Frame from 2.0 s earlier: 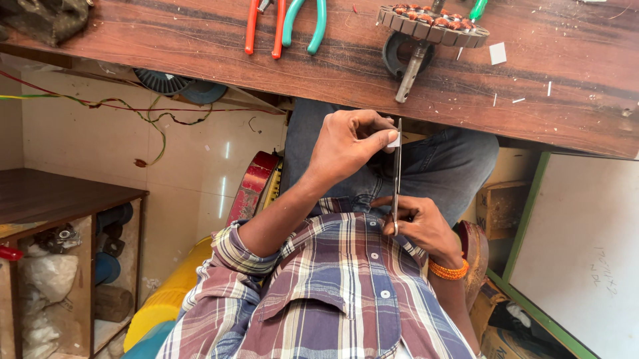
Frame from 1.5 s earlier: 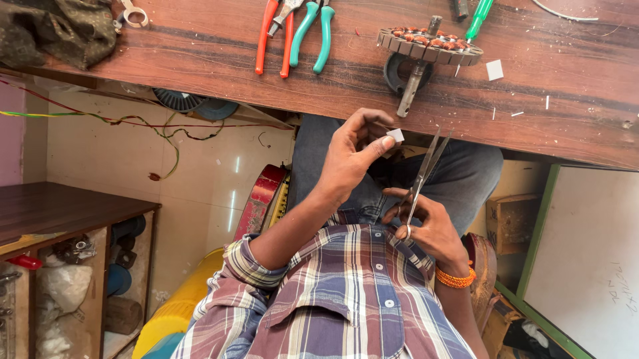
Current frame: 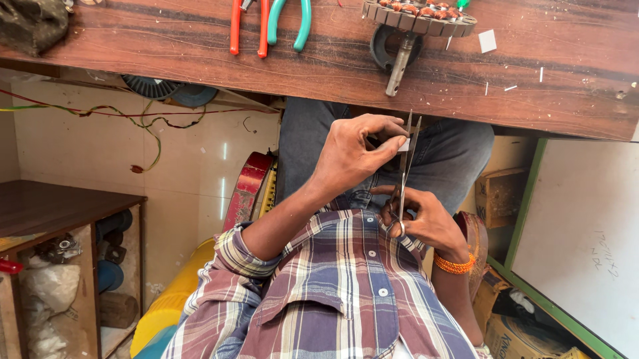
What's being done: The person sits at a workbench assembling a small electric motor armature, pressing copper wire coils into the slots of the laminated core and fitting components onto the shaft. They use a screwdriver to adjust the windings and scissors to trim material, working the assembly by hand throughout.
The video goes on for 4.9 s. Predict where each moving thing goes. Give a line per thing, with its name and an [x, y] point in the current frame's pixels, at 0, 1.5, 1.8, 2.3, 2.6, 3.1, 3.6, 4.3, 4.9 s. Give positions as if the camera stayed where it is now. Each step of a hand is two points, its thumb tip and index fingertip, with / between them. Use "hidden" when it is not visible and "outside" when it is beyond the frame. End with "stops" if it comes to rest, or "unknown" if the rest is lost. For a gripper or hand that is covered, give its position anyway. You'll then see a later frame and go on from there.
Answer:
steel scissors: [404, 175] [506, 130] [571, 80] [578, 76] stops
small white insulation paper piece: [403, 146] [406, 144] [410, 157] [418, 139] [421, 143] [416, 160] [416, 157] [419, 153] [422, 150]
left hand: [399, 140]/[400, 132] [402, 136]/[405, 132] [405, 150]/[414, 138] [415, 144]/[415, 131] [415, 152]/[417, 136] [412, 165]/[414, 157] [407, 156]/[411, 151] [405, 150]/[410, 141] [416, 154]/[418, 141]
right hand: [385, 237]/[374, 191] [499, 177]/[503, 146] [565, 123]/[573, 95] [419, 144]/[425, 134] [423, 144]/[435, 130] [421, 161]/[424, 159] [418, 158]/[427, 154] [416, 145]/[413, 141] [423, 146]/[427, 131]

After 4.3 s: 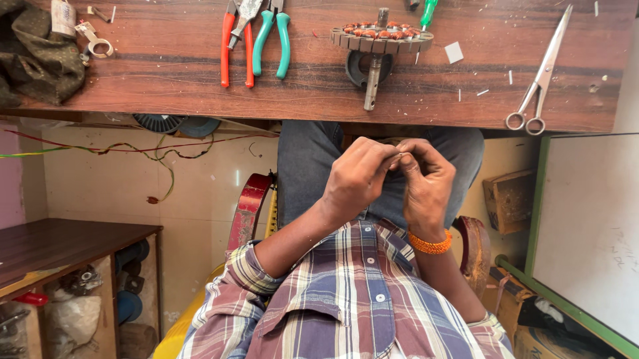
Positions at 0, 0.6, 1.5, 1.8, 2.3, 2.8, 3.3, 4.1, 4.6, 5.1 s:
small white insulation paper piece: [405, 161] [408, 158] [389, 162] [391, 161] [396, 163] [398, 186] [433, 172] [483, 152] [452, 129] [397, 61]
motor armature with copper coils and shaft: [380, 39] [380, 39] [380, 39] [380, 39] [380, 39] [380, 39] [380, 39] [386, 13] [391, 45] [391, 32]
left hand: [391, 159]/[393, 150] [401, 162]/[401, 150] [384, 166]/[383, 159] [385, 165]/[383, 156] [387, 168]/[386, 160] [395, 193]/[399, 173] [389, 174]/[393, 161] [386, 27]/outside [396, 54]/outside [391, 47]/outside
right hand: [402, 154]/[399, 150] [409, 154]/[413, 140] [393, 166]/[399, 160] [395, 163]/[399, 152] [396, 164]/[407, 156] [413, 182]/[409, 175] [403, 166]/[396, 164] [484, 158]/[486, 152] [454, 131]/[468, 122] [402, 62]/[407, 59]

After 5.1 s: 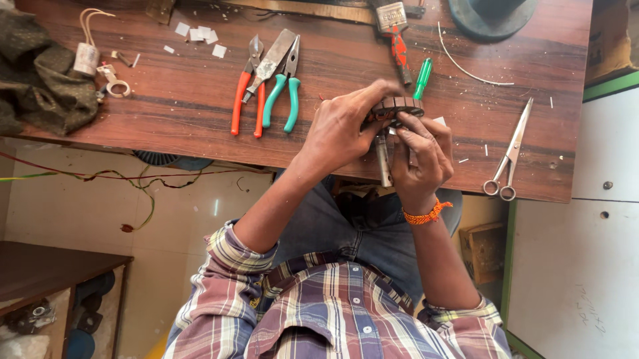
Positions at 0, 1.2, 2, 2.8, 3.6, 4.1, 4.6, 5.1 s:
small white insulation paper piece: [392, 131] [400, 121] [402, 124] [396, 114] [398, 130] [403, 125] [405, 120] [399, 118]
motor armature with copper coils and shaft: [389, 108] [389, 113] [391, 114] [390, 109] [390, 122] [397, 118] [398, 114] [393, 111]
left hand: [388, 118]/[397, 81] [382, 124]/[393, 99] [388, 124]/[398, 100] [392, 127]/[395, 98] [392, 137]/[399, 111] [397, 132]/[402, 113] [400, 128]/[398, 116] [396, 128]/[408, 99]
right hand: [397, 131]/[401, 131] [404, 121]/[413, 117] [411, 129]/[409, 116] [406, 122]/[406, 112] [409, 135]/[412, 127] [412, 135]/[409, 127] [417, 132]/[409, 121] [411, 127]/[401, 123]

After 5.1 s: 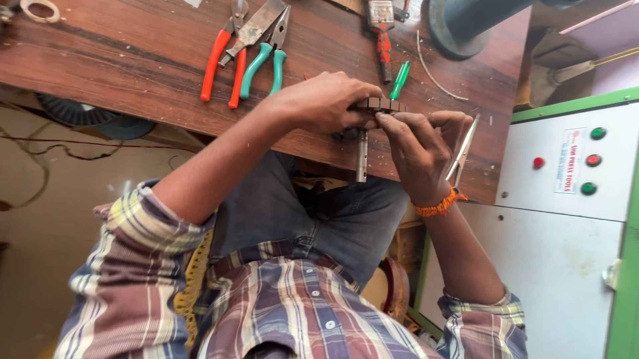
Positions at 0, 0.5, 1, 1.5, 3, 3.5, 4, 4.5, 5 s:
small white insulation paper piece: [379, 113] [371, 136] hidden hidden hidden hidden hidden hidden hidden
motor armature with copper coils and shaft: [372, 106] [364, 126] [359, 142] [356, 149] [348, 151] [351, 147] [351, 146] [353, 146] [358, 142]
green-handled screwdriver: [398, 85] [398, 85] [398, 85] [398, 85] [398, 85] [409, 89] [425, 191] [419, 198] [408, 194]
left hand: [371, 123]/[383, 97] [367, 146]/[371, 103] [362, 153]/[358, 126] [360, 163]/[355, 138] [329, 169]/[340, 144] [334, 170]/[347, 146] [338, 169]/[344, 144] [340, 171]/[348, 144] [345, 162]/[370, 146]
right hand: [388, 123]/[382, 117] [368, 141]/[379, 110] [363, 153]/[375, 125] [360, 161]/[371, 136] [392, 150]/[378, 147] [403, 99]/[426, 66] [413, 193]/[448, 187] [404, 191]/[425, 196] [392, 188]/[410, 187]

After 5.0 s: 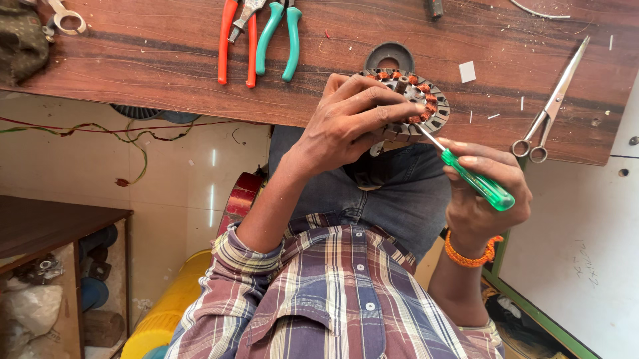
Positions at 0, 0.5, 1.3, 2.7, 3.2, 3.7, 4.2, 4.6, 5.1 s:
motor armature with copper coils and shaft: [401, 104] [401, 105] [401, 106] [418, 100] stops
green-handled screwdriver: [463, 169] [475, 141] [492, 120] [482, 152] [510, 170] [471, 154] [482, 132] [499, 149] [497, 147]
left hand: [387, 129]/[415, 108] [387, 138]/[415, 113] [387, 137]/[411, 114] [405, 125]/[425, 99] [409, 126]/[428, 100] [409, 127]/[431, 97] [410, 125]/[431, 98] [405, 121]/[428, 100] [403, 120]/[425, 97]
right hand: [445, 158]/[470, 157] [457, 139]/[481, 124] [485, 126]/[488, 112] [451, 144]/[477, 135] [491, 170]/[510, 155] [447, 147]/[459, 137] [458, 126]/[462, 111] [481, 135]/[487, 127] [478, 138]/[487, 128]

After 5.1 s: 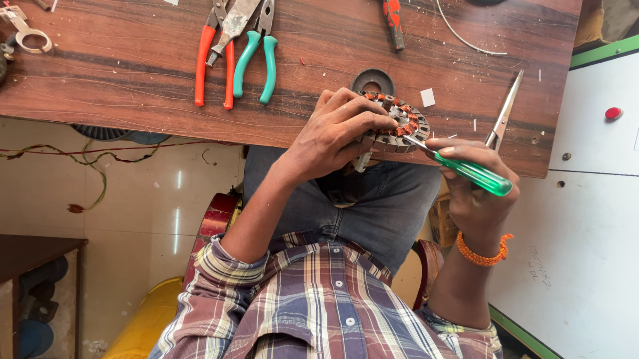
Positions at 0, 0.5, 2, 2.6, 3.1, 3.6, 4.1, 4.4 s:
motor armature with copper coils and shaft: [389, 122] [388, 121] [368, 115] [430, 111] [411, 113] [400, 111] [394, 112] [418, 105]
green-handled screwdriver: [457, 166] [448, 169] [440, 147] [499, 175] [572, 121] [449, 15] [439, 13] [475, 15]
left hand: [374, 142]/[392, 122] [373, 147]/[401, 125] [368, 131]/[333, 87] [415, 125]/[461, 73] [399, 122]/[418, 95] [399, 124]/[410, 84] [396, 122]/[399, 108] [422, 117]/[429, 85]
right hand: [440, 158]/[448, 149] [416, 158]/[428, 151] [433, 146]/[422, 125] [516, 181]/[490, 159] [584, 127]/[558, 102] [437, 7]/[415, 18] [425, 12]/[406, 21] [496, 11]/[453, 10]

